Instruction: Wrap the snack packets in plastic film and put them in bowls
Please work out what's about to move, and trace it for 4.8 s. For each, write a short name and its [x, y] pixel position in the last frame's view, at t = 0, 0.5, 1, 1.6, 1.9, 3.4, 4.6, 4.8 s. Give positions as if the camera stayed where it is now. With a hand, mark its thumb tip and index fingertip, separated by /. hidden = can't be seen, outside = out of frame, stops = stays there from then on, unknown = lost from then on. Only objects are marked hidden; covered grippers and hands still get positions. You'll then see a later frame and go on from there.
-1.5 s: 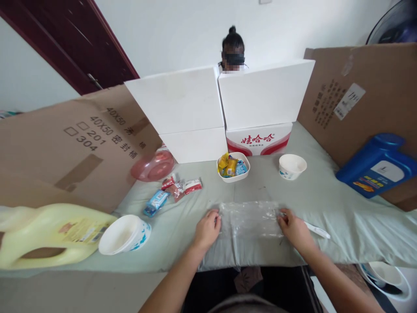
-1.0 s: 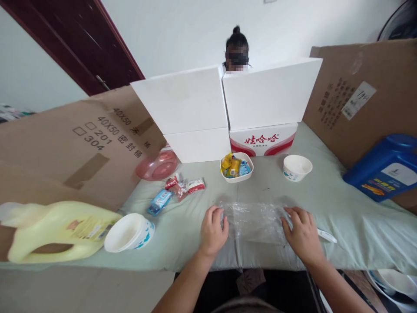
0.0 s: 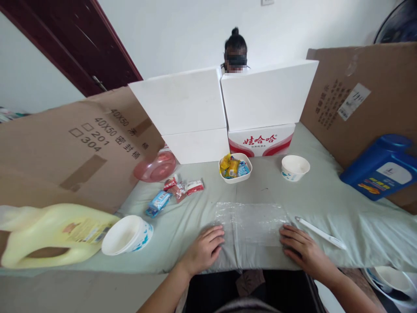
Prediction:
clear plastic film sheet: [251, 224] [251, 215] [250, 214] [254, 214] [249, 215] [252, 226] stops
left hand: [218, 246]/[226, 244] [217, 212]/[222, 209] [225, 208]/[224, 201] [229, 218]/[223, 204] [267, 250]/[264, 224] [246, 223]/[252, 212] [246, 228]/[249, 222] [255, 252]/[251, 225]
right hand: [286, 250]/[279, 243] [282, 212]/[279, 212] [271, 209]/[272, 202] [282, 211]/[280, 203] [282, 220]/[275, 211] [266, 238]/[256, 225] [257, 249]/[251, 246] [255, 248]/[250, 245]

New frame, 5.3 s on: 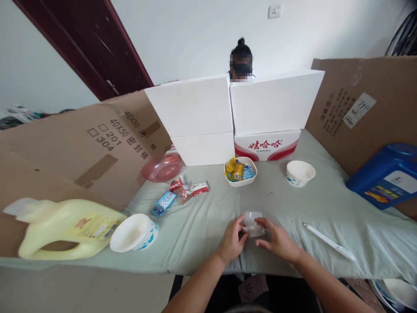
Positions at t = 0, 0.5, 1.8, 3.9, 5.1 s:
red and white snack packet: [199, 188] [199, 188] [199, 188] [207, 187] [250, 227]
white utility knife: [328, 242] [328, 242] [328, 242] [328, 242] [297, 232]
left hand: [246, 234]/[245, 217] [247, 231]/[252, 221] [244, 230]/[248, 228] [211, 191]/[212, 181] [243, 214]/[248, 214]
right hand: [258, 238]/[255, 222] [259, 215]/[256, 210] [253, 221]/[249, 218] [302, 255]/[296, 250] [297, 233]/[283, 226]

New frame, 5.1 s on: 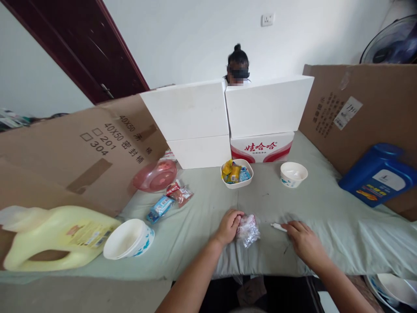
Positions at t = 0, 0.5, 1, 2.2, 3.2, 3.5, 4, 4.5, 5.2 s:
clear plastic film sheet: [249, 232] [252, 224] [240, 231] [243, 232] [245, 239] [236, 243] [236, 243] [237, 241] [241, 244]
red and white snack packet: [246, 229] [248, 224] [235, 232] [249, 239] [248, 239] [237, 199] [245, 171] stops
left hand: [240, 216]/[245, 216] [267, 258]/[269, 235] [221, 228]/[222, 230] [241, 240]/[247, 234] [251, 255]/[254, 231] [242, 205]/[237, 191] [242, 166]/[241, 158] [255, 286]/[251, 268] [210, 252]/[213, 254]
right hand: [293, 233]/[280, 226] [291, 234]/[286, 225] [263, 236]/[259, 230] [260, 235]/[256, 237] [261, 239]/[254, 230] [261, 241]/[254, 227] [262, 241]/[255, 227] [261, 240]/[255, 226] [276, 265]/[269, 266]

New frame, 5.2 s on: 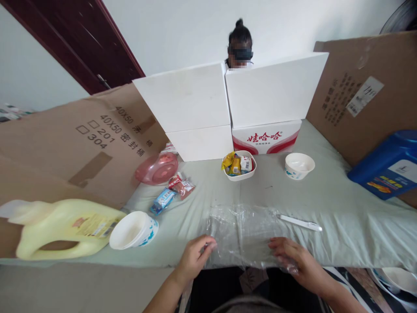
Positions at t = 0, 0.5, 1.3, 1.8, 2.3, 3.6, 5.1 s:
clear plastic film sheet: [244, 237] [241, 224] [242, 229] [243, 232] [236, 234] [247, 230] [245, 234]
left hand: [213, 243]/[216, 245] [217, 214]/[215, 216] [211, 219]/[209, 213] [261, 251]/[261, 225] [218, 231]/[217, 213] [217, 223]/[219, 223] [243, 251]/[245, 238]
right hand: [280, 257]/[272, 258] [268, 217]/[266, 211] [276, 227]/[271, 213] [276, 224]/[273, 212] [254, 240]/[250, 221] [276, 224]/[274, 226] [277, 241]/[272, 230]

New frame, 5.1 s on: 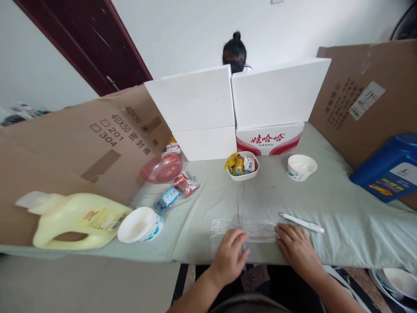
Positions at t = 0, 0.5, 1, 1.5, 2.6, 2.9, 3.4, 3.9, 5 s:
clear plastic film sheet: [248, 232] [268, 256] [244, 230] [243, 230] [243, 218] [238, 215] [239, 217] [241, 222] [300, 165]
left hand: [246, 248]/[248, 235] [269, 275]/[278, 266] [241, 227]/[239, 232] [242, 225]/[233, 213] [244, 224]/[241, 208] [232, 221]/[234, 202] [235, 217]/[235, 216] [240, 215]/[240, 217] [240, 222]/[241, 225]
right hand: [279, 240]/[274, 230] [276, 248]/[265, 246] [267, 246]/[254, 248] [267, 241]/[257, 241] [243, 234]/[241, 236] [241, 209]/[239, 210] [241, 207]/[241, 210] [244, 211]/[243, 213] [302, 160]/[300, 161]

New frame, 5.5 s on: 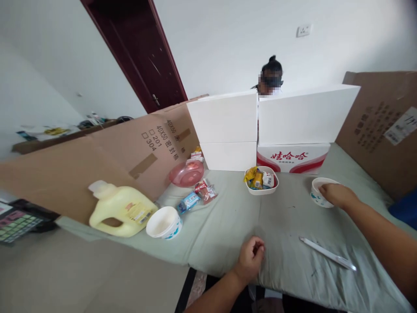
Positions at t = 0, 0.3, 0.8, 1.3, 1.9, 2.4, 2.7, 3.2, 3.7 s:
white utility knife: [328, 254] [328, 254] [322, 251] [323, 254] [297, 266] [286, 263] [292, 263] [336, 268] [336, 268]
reddish-brown snack packet: [208, 192] [208, 192] [234, 211] [270, 248] [263, 258] [262, 258] [261, 257] [268, 255] [269, 256]
clear plastic film sheet: hidden hidden [236, 210] [275, 242] [266, 255] [264, 254] [263, 254] [271, 254] [255, 253]
left hand: [262, 248]/[263, 248] [221, 203]/[221, 196] [235, 212]/[232, 206] [269, 254]/[273, 243] [256, 267]/[261, 262] [254, 262]/[259, 254] [254, 261]/[254, 259] [272, 266]/[275, 268] [219, 247]/[217, 244]

